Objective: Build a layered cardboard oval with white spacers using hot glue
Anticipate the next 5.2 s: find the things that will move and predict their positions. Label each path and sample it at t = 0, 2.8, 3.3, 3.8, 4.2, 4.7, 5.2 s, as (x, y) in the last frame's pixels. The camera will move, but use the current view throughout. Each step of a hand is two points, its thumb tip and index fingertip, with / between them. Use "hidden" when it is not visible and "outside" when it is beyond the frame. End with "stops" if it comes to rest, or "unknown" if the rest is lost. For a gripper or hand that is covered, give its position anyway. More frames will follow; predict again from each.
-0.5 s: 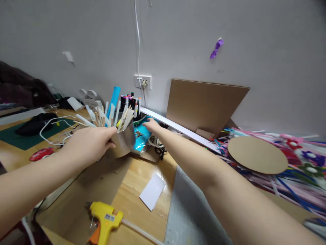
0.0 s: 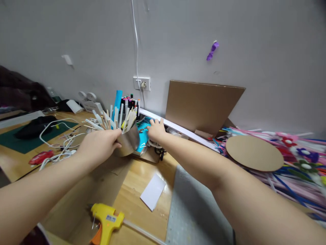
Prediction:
metal cup of brushes and sticks: (127, 140) (129, 132) stops
left hand: (118, 143)/(115, 143) (82, 234)/(75, 242) unknown

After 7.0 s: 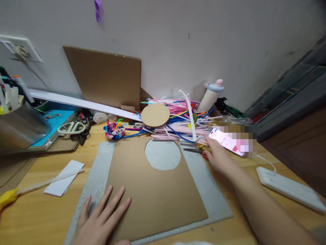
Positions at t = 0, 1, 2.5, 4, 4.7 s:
left hand: (126, 239)/(132, 201) outside/(124, 217) (117, 241)/(117, 213) (123, 226)/(119, 220) (111, 225)/(120, 214)
right hand: (205, 150)/(200, 136) (198, 223)/(191, 199) (199, 221)/(193, 200) (204, 214)/(199, 198) outside/(138, 216)

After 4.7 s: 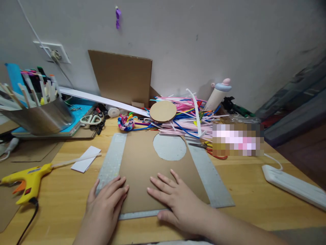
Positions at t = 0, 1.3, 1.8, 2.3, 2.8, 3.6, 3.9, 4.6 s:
cardboard sheet with round hole: (158, 170) (167, 204) (159, 193) (159, 171) stops
left hand: (123, 195)/(130, 188) (77, 236)/(84, 191) unknown
right hand: (156, 219)/(146, 189) (206, 178)/(199, 171) outside/(199, 196) (213, 214)/(186, 177) (194, 199)/(186, 170) (191, 191)/(193, 173) (192, 192)/(192, 175) (192, 195)/(193, 178)

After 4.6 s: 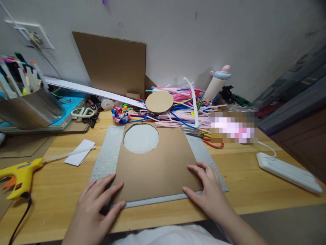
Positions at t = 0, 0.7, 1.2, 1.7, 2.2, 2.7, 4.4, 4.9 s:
long white strip: (98, 93) (98, 93) (98, 93) (98, 93) (98, 93) (94, 90) (96, 67) (116, 53)
left hand: (121, 202)/(121, 185) (136, 186)/(140, 186) (153, 191)/(161, 168) (151, 163)/(154, 165) (118, 95)/(117, 91) (117, 98)/(117, 95) (109, 74)/(109, 58) (122, 63)/(130, 39)
right hand: (188, 184)/(189, 168) (178, 185)/(173, 169) (159, 161)/(156, 144) (159, 160)/(155, 143) (160, 162)/(154, 143) (159, 163)/(154, 143) unknown

